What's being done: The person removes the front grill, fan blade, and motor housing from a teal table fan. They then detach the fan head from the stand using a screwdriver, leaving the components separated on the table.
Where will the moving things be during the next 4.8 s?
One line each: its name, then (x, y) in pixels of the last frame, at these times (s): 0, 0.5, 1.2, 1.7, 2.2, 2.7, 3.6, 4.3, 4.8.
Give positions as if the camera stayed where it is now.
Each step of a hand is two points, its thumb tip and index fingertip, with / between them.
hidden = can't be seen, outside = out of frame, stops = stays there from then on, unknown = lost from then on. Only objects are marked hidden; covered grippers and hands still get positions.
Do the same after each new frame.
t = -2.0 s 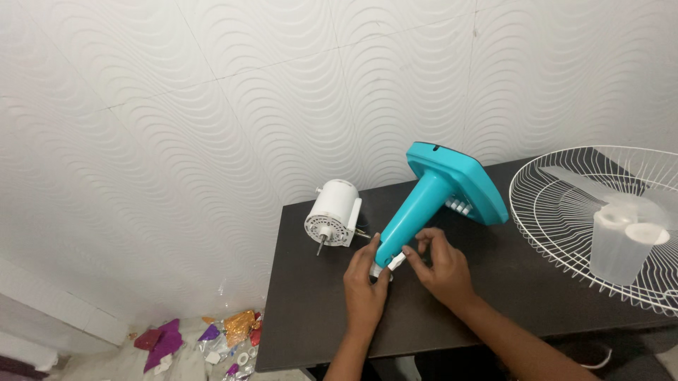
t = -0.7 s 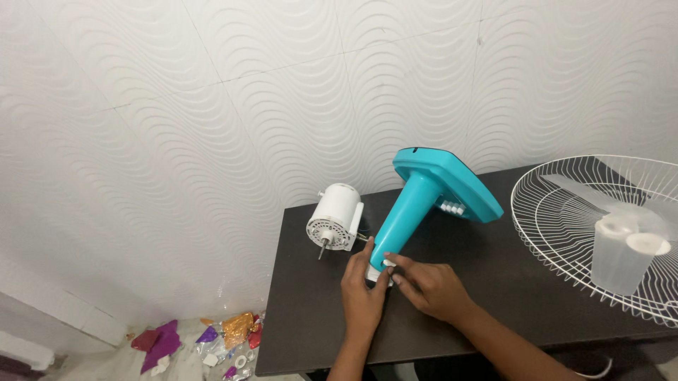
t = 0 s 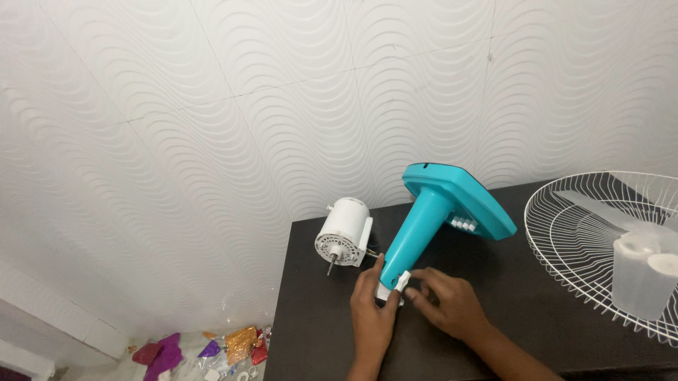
teal fan stand with base: (435, 211) (435, 209) (436, 210) (428, 210) (429, 211) (425, 210) (419, 217) stops
left hand: (397, 288)/(381, 253) (399, 286)/(380, 253) (397, 290)/(382, 255) (398, 290)/(379, 256) (398, 292)/(381, 257) (399, 289)/(378, 257) (397, 288)/(380, 258) (391, 288)/(401, 262) (409, 298)/(406, 294)
right hand: (409, 293)/(413, 277) (403, 305)/(402, 292) (407, 296)/(409, 273) (417, 285)/(421, 265) (413, 295)/(401, 275) (407, 300)/(408, 288) (404, 298)/(404, 272) (404, 297)/(409, 279) (410, 286)/(414, 281)

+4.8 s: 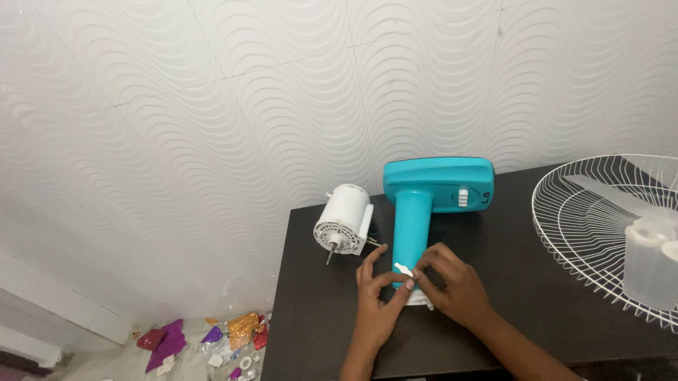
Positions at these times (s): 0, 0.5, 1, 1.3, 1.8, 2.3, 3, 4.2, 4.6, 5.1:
white wing screw knob: (404, 270) (411, 270) (392, 265) (394, 268) (402, 274) (405, 273) (404, 277) (403, 273) (397, 272) (387, 271)
left hand: (413, 285)/(409, 282) (386, 270)/(383, 255) (389, 274)/(387, 248) (393, 278)/(389, 250) (393, 274)/(388, 253) (399, 279)/(386, 256) (386, 275)/(383, 257) (396, 284)/(387, 252) (402, 280)/(395, 260) (395, 273)/(391, 269)
right hand: (413, 273)/(417, 268) (415, 276)/(419, 271) (403, 289)/(407, 261) (406, 285)/(410, 267) (411, 271)/(419, 272) (416, 267)/(427, 264) (418, 268)/(425, 270) (413, 279)/(413, 252) (408, 278)/(412, 276) (402, 288)/(399, 269)

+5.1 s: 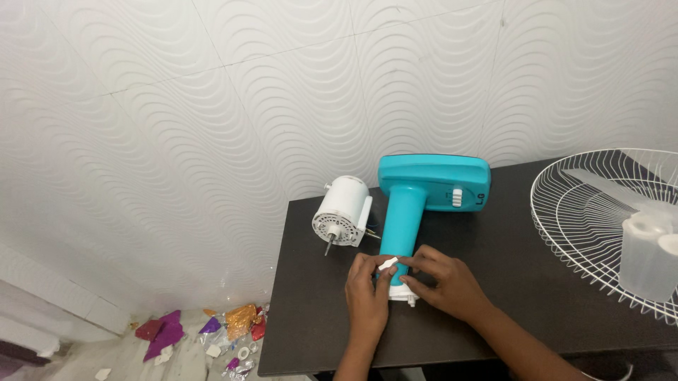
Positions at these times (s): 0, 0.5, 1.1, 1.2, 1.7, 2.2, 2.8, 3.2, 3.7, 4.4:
white wing screw knob: (388, 264) (385, 264) (400, 271) (401, 270) (402, 266) (404, 265) (397, 270) (398, 273) (403, 275) (397, 269)
left hand: (395, 266)/(392, 262) (396, 262)/(389, 265) (395, 268)/(399, 256) (396, 271)/(398, 254) (403, 282)/(408, 250) (408, 278)/(405, 253) (405, 272)/(388, 273) (407, 274)/(386, 277) (413, 286)/(392, 292) (406, 277)/(391, 255)
right hand: (402, 281)/(400, 262) (403, 284)/(397, 262) (402, 292)/(401, 260) (404, 287)/(399, 259) (411, 274)/(411, 258) (409, 280)/(408, 259) (409, 279)/(413, 273) (411, 279)/(411, 264) (411, 275)/(416, 272) (410, 275)/(418, 275)

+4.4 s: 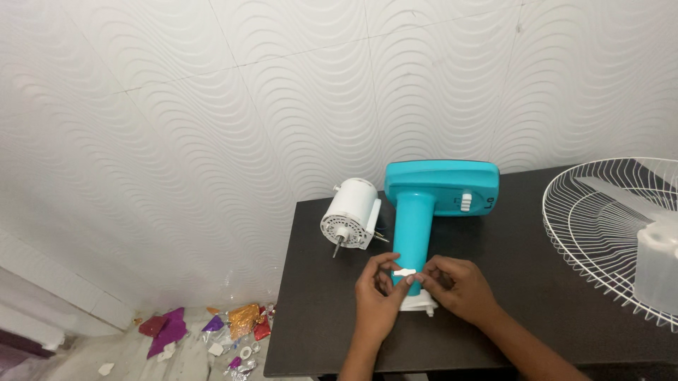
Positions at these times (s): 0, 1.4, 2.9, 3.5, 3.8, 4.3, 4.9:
teal fan stand with base: (425, 206) (423, 207) (421, 202) (423, 205) (431, 204) (458, 198) (439, 193)
white wing screw knob: (405, 272) (404, 271) (404, 264) (415, 274) (557, 237) (584, 256) (615, 279)
left hand: (413, 281)/(398, 259) (399, 271)/(395, 257) (404, 269)/(389, 253) (407, 271)/(397, 259) (443, 298)/(427, 266) (486, 304)/(471, 268) (425, 279)/(395, 235)
right hand: (417, 279)/(425, 279) (414, 286)/(413, 263) (416, 275)/(416, 267) (423, 281)/(415, 263) (567, 252)/(570, 237) (625, 281)/(643, 277) (496, 279)/(476, 250)

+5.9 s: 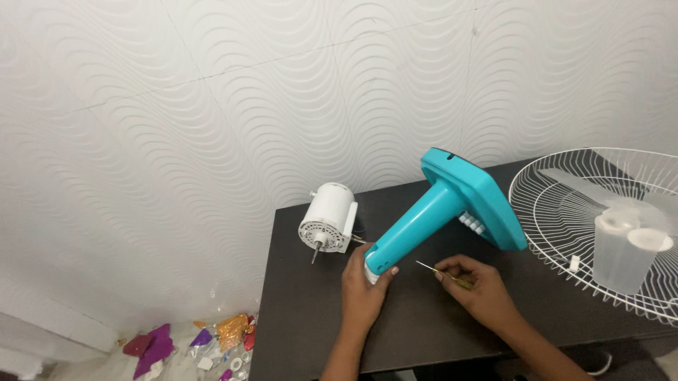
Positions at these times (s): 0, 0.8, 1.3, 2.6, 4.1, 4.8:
teal fan stand with base: (445, 204) (431, 196) (432, 194) (428, 194) stops
yellow-handled screwdriver: (445, 275) (430, 275) (416, 280) (411, 278) (404, 270) (400, 268)
right hand: (441, 278)/(438, 270) (439, 285)/(429, 273) (410, 281)/(402, 271) (403, 281)/(409, 287) (407, 279)/(408, 266) (400, 278)/(403, 268)

